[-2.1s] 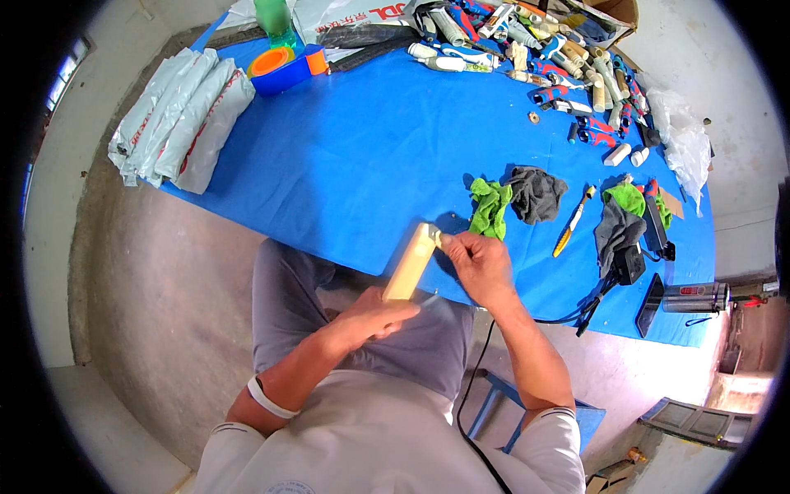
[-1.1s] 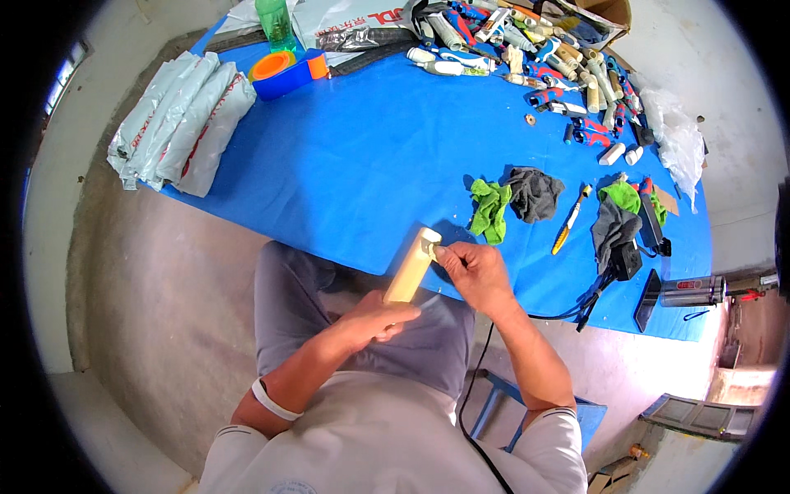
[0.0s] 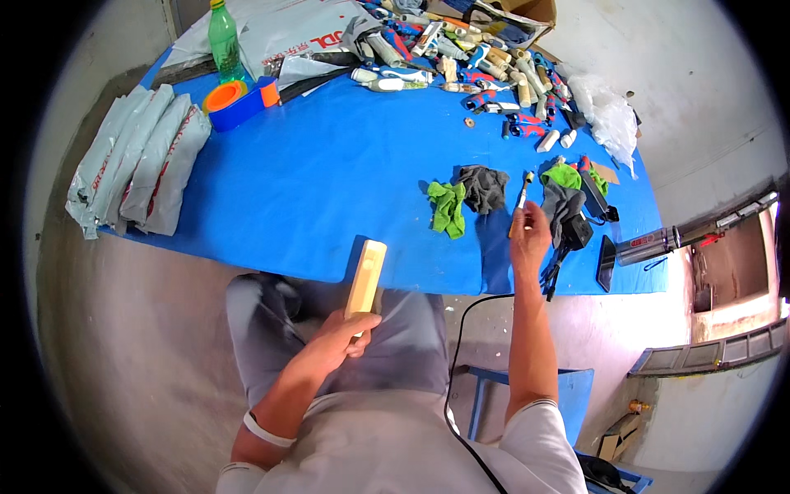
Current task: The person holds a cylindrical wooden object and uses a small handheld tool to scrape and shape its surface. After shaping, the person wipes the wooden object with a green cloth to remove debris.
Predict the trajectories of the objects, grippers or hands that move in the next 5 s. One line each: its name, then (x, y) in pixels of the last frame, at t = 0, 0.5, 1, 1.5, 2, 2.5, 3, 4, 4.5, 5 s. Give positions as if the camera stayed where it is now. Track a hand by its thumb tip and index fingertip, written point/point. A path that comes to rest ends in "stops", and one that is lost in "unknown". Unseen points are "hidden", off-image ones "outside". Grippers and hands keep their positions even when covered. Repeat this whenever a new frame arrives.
cream wood-colored cylindrical handle: (364, 283) (350, 287) (339, 298) (341, 280) (385, 274) (387, 271) (386, 265) (380, 267) (381, 262) (388, 264)
green wiping cloth: (447, 207) (431, 190) (519, 290) (403, 257) (391, 268) (384, 281) (406, 241) (387, 247) (380, 270) (376, 256)
left hand: (376, 319)/(361, 333) (364, 324)/(349, 336) (356, 333)/(344, 345) (361, 315)/(351, 326) (401, 311)/(391, 319) (401, 307)/(392, 314) (400, 306)/(390, 314) (401, 300)/(391, 309) (402, 301)/(394, 309) (403, 299)/(395, 301)
right hand: (518, 211)/(525, 205) (439, 201)/(442, 186) (532, 291)/(527, 281) (419, 262)/(409, 244) (398, 285)/(394, 264) (399, 299)/(387, 275) (410, 241)/(411, 226) (399, 243)/(397, 231) (393, 271)/(388, 257) (392, 261)/(386, 246)

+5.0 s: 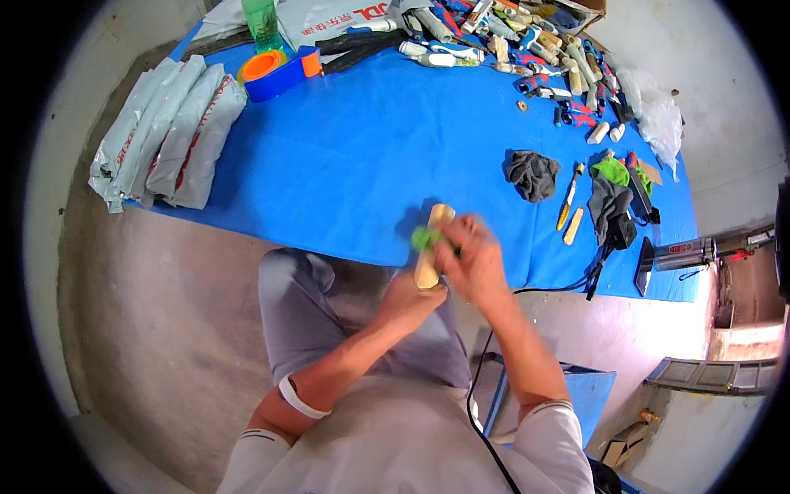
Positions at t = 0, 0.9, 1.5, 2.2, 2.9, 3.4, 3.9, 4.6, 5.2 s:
cream wood-colored cylindrical handle: (433, 247) (424, 249) (433, 263) (406, 291) (414, 296) (422, 296) (418, 320) (421, 301) (440, 286)
green wiping cloth: (427, 240) (429, 231) (473, 228) (439, 272) (451, 288) (477, 278) (448, 292) (462, 296) (483, 268)
left hand: (446, 285)/(437, 286) (443, 288)/(430, 298) (432, 299)/(415, 289) (411, 303)/(403, 293) (412, 303)/(405, 292) (410, 303)/(404, 291) (411, 313)/(405, 305) (407, 309)/(399, 297) (426, 316)/(416, 302)
right hand: (440, 245)/(435, 229) (442, 241)/(438, 227) (481, 220)/(470, 219) (440, 272)/(436, 263) (453, 277)/(440, 267) (483, 260)/(463, 260) (452, 279)/(440, 275) (469, 274)/(460, 271) (483, 255)/(476, 238)

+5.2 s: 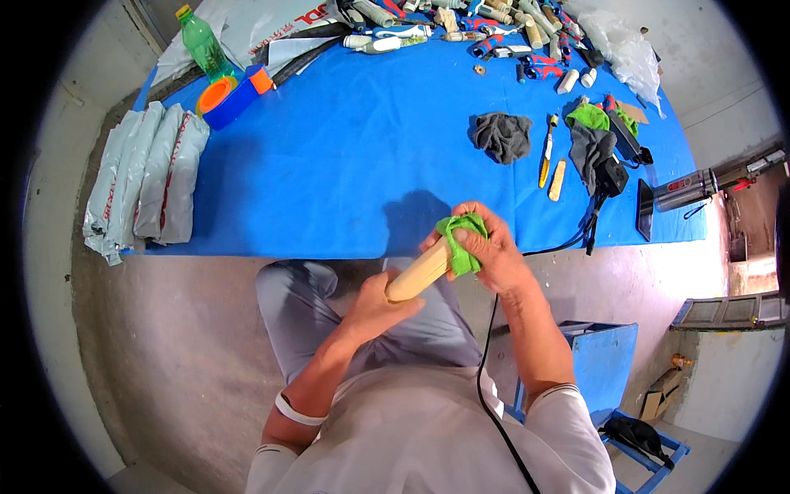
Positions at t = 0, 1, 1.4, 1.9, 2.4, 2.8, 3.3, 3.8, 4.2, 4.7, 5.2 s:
cream wood-colored cylindrical handle: (425, 268) (416, 228) (411, 229) (403, 228) (414, 232) (396, 221) (412, 220) (393, 231) (407, 240) (421, 240) (420, 243)
green wiping cloth: (462, 242) (427, 235) (412, 261) (410, 228) (398, 208) (395, 225) (437, 191) (422, 220) (428, 212) (416, 242) (430, 217)
left hand: (419, 301)/(408, 289) (429, 268)/(420, 276) (423, 269)/(415, 278) (427, 267)/(416, 276) (454, 272)/(443, 286) (442, 278)/(433, 285) (369, 243)/(395, 275) (345, 239)/(384, 269) (382, 261)/(399, 281) (421, 258)/(421, 280) (429, 270)/(421, 282)
right hand: (458, 229)/(449, 213) (423, 229)/(424, 219) (412, 261)/(412, 247) (406, 226)/(408, 212) (392, 204)/(387, 189) (401, 237)/(376, 214) (445, 198)/(434, 172) (428, 221)/(414, 208) (441, 210)/(430, 186) (428, 250)/(427, 237) (440, 221)/(441, 203)

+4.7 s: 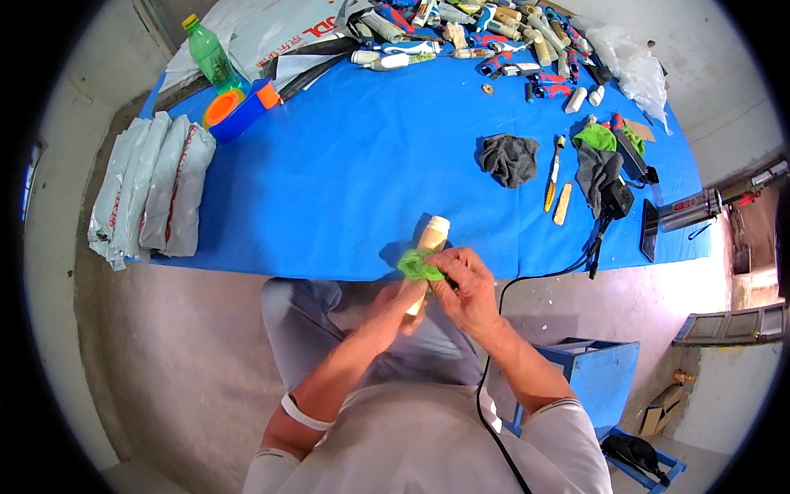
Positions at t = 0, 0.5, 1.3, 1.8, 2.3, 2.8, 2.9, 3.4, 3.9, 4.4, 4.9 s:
cream wood-colored cylindrical handle: (425, 263) (423, 265) (426, 266) (434, 266) (437, 264) (441, 279) (442, 277) (432, 268) (439, 268) stops
green wiping cloth: (420, 266) (433, 241) (457, 246) (436, 241) (452, 230) (444, 266) (429, 289) (464, 226) (474, 232) (458, 233) (430, 274)
left hand: (423, 281)/(423, 302) (431, 292)/(423, 303) (438, 301)/(426, 298) (444, 296)/(424, 292) (441, 295)/(416, 294) (461, 318)/(451, 321) (455, 314)/(447, 307) (437, 299)/(417, 295) (447, 298)/(427, 296) stops
right hand: (431, 274)/(430, 261) (443, 244)/(445, 227) (463, 235)/(456, 225) (456, 248)/(452, 230) (458, 245)/(459, 222) (451, 280)/(448, 264) (447, 298)/(439, 282) (459, 235)/(460, 224) (467, 239)/(466, 227) (471, 253)/(466, 228) (451, 287)/(439, 265)

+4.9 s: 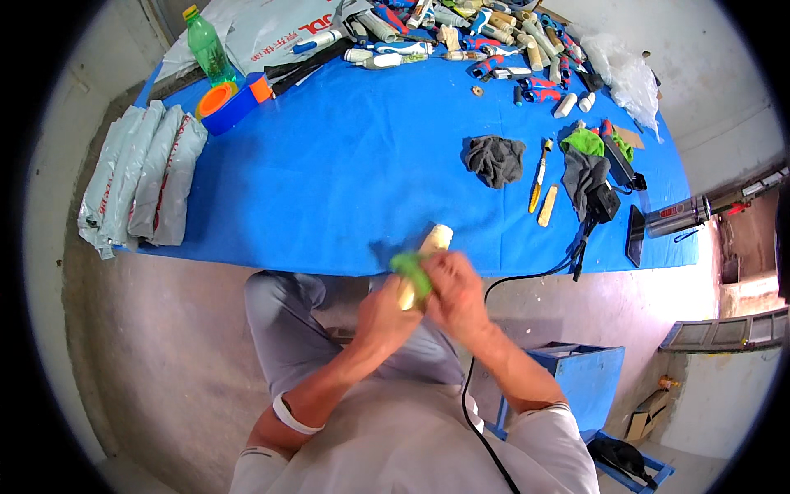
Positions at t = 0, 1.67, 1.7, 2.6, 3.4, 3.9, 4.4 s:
cream wood-colored cylindrical handle: (422, 267) (407, 264) (407, 264) (415, 190) (407, 202) (412, 199) (407, 190)
green wiping cloth: (412, 272) (394, 276) (393, 278) (427, 163) (412, 179) (414, 184) (437, 157)
left hand: (426, 300)/(403, 294) (408, 299)/(388, 290) (409, 299)/(389, 289) (410, 214)/(395, 198) (402, 219)/(388, 201) stops
right hand: (433, 285)/(421, 262) (420, 275)/(412, 256) (418, 281)/(409, 263) (430, 184)/(431, 170) (416, 201)/(418, 184) (423, 203)/(421, 181) (444, 171)/(443, 151)

